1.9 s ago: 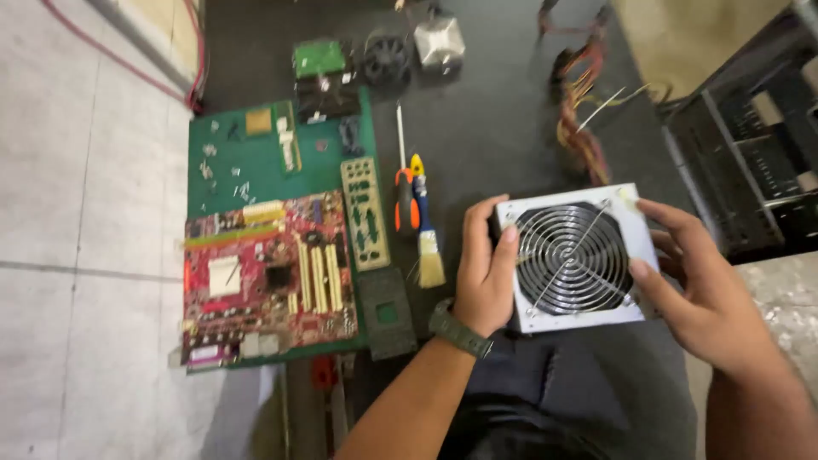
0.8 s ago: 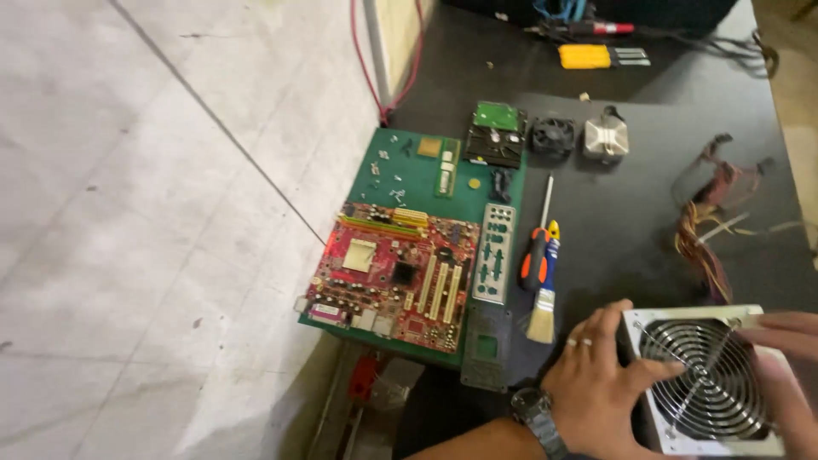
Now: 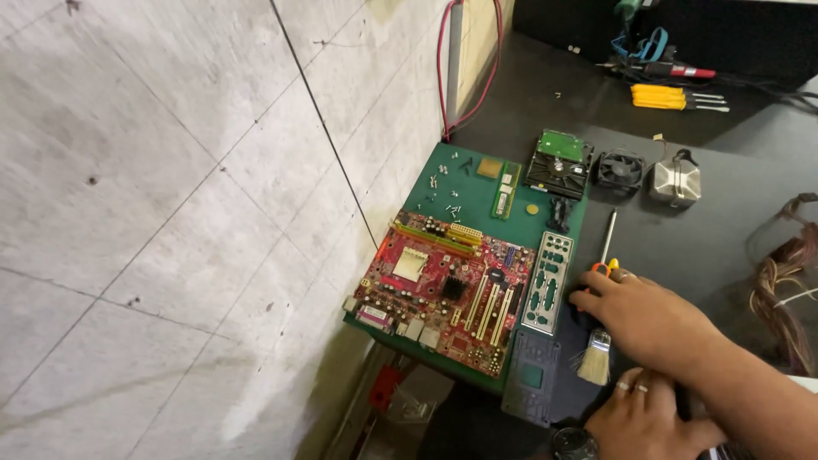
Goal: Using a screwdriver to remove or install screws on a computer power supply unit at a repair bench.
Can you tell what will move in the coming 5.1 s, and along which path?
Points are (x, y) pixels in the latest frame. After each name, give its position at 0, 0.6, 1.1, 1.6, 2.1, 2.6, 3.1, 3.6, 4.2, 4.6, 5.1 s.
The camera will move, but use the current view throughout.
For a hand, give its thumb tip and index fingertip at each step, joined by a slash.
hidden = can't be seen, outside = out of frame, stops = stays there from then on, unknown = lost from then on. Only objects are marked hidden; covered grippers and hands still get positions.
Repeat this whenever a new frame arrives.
orange and black screwdriver: (601, 263) (611, 268) (668, 215) (522, 188) (515, 188) (528, 191) (806, 263) outside outside outside outside
small silver screw: hidden hidden hidden hidden (455, 193) (470, 190) (621, 219) (753, 368) (751, 377) (719, 365) (724, 360)
left hand: (737, 413)/(665, 383) (726, 431)/(666, 383) outside/(755, 411) (709, 426)/(705, 414) (700, 450)/(707, 420) (694, 444)/(707, 421) outside/(761, 431) outside/(754, 407) (751, 384)/(750, 374) (718, 370)/(714, 353) (705, 373)/(704, 368)
right hand: (610, 313)/(574, 303) (638, 313)/(578, 294) (696, 214)/(728, 199) (539, 190)/(551, 174) (534, 191)/(544, 176) (550, 191)/(561, 175) outside outside outside outside outside

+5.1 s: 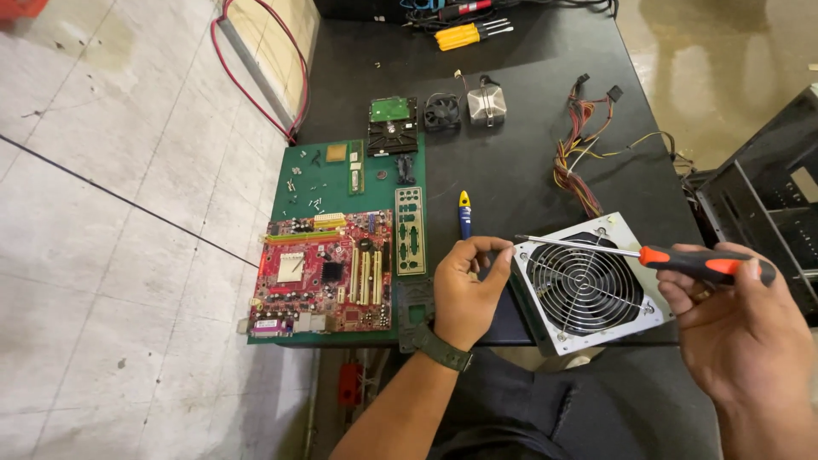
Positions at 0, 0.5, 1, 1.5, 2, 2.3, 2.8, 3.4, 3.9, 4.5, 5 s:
orange and black screwdriver: (656, 258) (699, 271) (711, 274) (708, 247) (666, 250) (644, 267) (638, 268) (646, 291) (638, 276) (566, 190) (567, 205)
small silver screw: (520, 236) (555, 230) (565, 228) (557, 214) (529, 235) (515, 247) (518, 243) (519, 241) (518, 242) (508, 243) (506, 249)
right hand: (747, 268)/(723, 249) (803, 293)/(770, 274) outside/(791, 280) outside/(800, 245) (748, 252)/(730, 236) (708, 278)/(713, 252) (695, 286)/(709, 261) (716, 328)/(730, 299) (687, 310)/(696, 270) (559, 179)/(606, 159) (557, 191)/(646, 177)

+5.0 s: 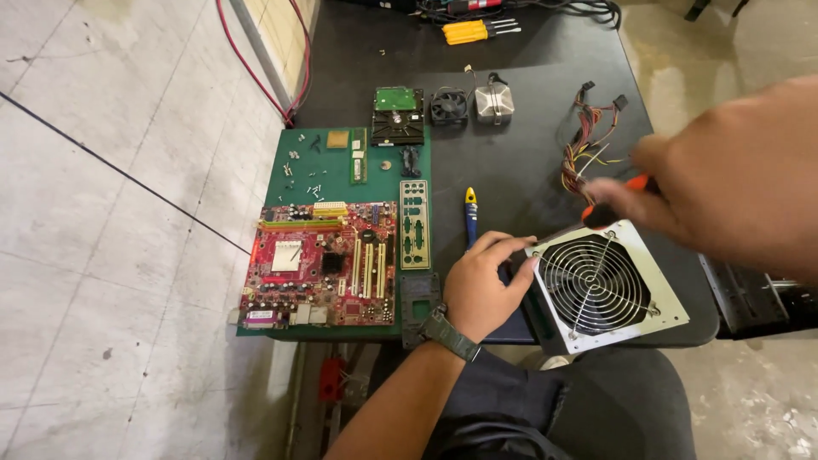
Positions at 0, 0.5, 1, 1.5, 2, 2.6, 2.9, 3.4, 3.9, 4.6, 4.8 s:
orange and black screwdriver: (606, 210) (601, 201) (576, 200) (578, 215) (581, 193) (583, 204) (591, 199) (593, 192) (593, 186) (587, 183) (582, 188)
left hand: (534, 258)/(535, 241) (533, 256)/(534, 241) (532, 256)/(535, 242) (531, 256)/(534, 242) (533, 256)/(534, 239) (569, 223)/(563, 222) (617, 219)/(614, 156) (611, 201)/(601, 180) (600, 212)/(603, 169) (591, 204)/(590, 180) (594, 211)/(593, 180)
right hand: (597, 195)/(690, 187) (606, 198)/(657, 148) (579, 201)/(636, 154) (561, 193)/(639, 137) (574, 188)/(652, 163) (593, 202)/(637, 159) (567, 196)/(629, 185) (608, 186)/(634, 156) (613, 178)/(640, 140) (599, 165)/(625, 142) (587, 163)/(642, 135)

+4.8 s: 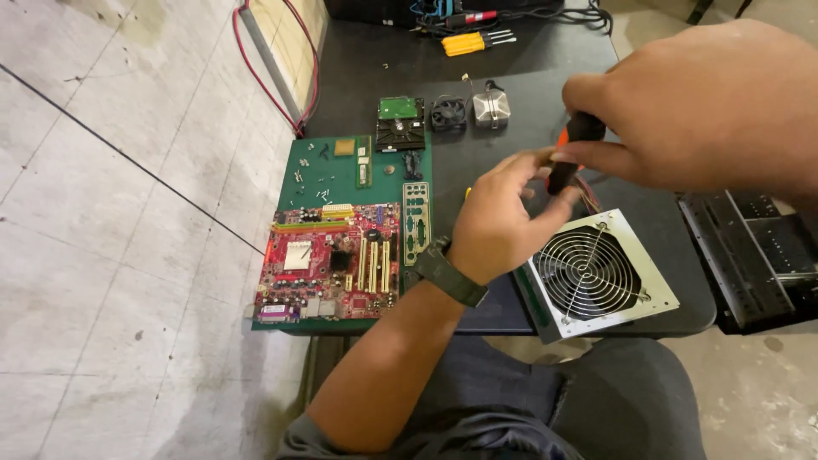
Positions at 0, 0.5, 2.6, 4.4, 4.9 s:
orange and black screwdriver: (564, 171) (554, 173) (799, 321) hidden (795, 376)
small silver screw: hidden hidden hidden (727, 308) (634, 270)
left hand: (576, 192)/(576, 165) (579, 299)/(524, 216) (435, 199)/(438, 200) (725, 296)/(727, 316) (662, 269)/(669, 275)
right hand: (566, 147)/(616, 121) (555, 157)/(606, 132) outside unknown

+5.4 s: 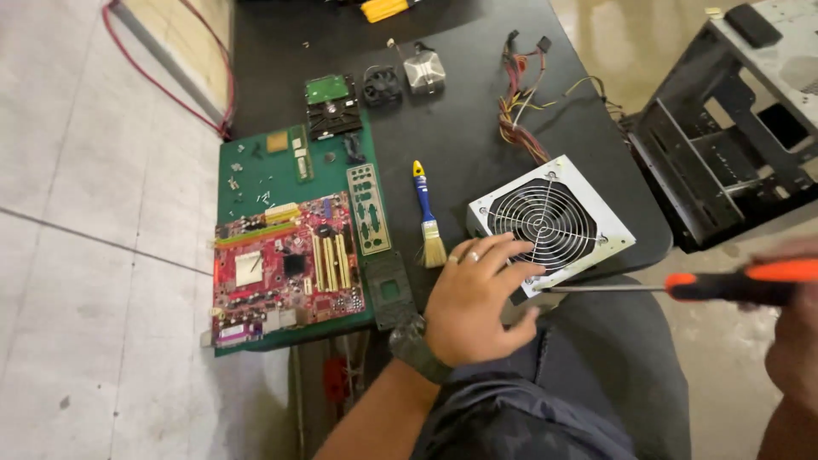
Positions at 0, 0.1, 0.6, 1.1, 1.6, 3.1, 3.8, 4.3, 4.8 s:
orange and black screwdriver: (690, 286) (675, 274) (624, 257) (596, 275) (577, 248) hidden hidden hidden hidden
small silver screw: (542, 290) (537, 289) (525, 292) hidden hidden hidden hidden hidden hidden
left hand: (532, 302)/(542, 272) (540, 302)/(540, 278) (541, 293)/(540, 277) (549, 301)/(542, 281) (551, 286)/(550, 269) (545, 289)/(516, 297) (540, 287)/(528, 302) (521, 289)/(501, 297) (533, 294)/(491, 301)
right hand: (800, 271)/(751, 250) (782, 258)/(737, 241) (648, 254)/(644, 215) (595, 302)/(683, 277) (533, 260)/(653, 249) (663, 257)/(656, 281) (640, 267)/(615, 263) (674, 283)/(616, 285) (646, 286)/(635, 302)

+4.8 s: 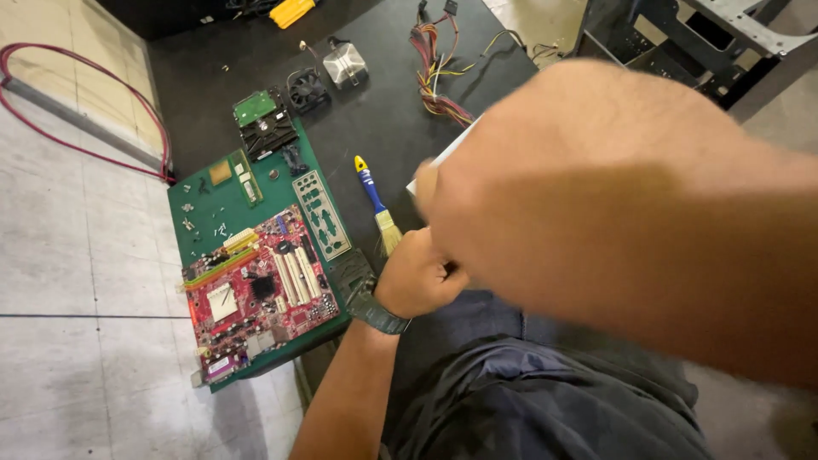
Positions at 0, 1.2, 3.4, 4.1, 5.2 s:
orange and black screwdriver: hidden (470, 218) hidden hidden (647, 175)
left hand: (479, 257)/(442, 274) (486, 255)/(487, 249) (207, 222)/(210, 217) (208, 202)/(206, 205) (459, 204)/(459, 206)
right hand: (527, 231)/(520, 248) (466, 223)/(544, 183) unknown

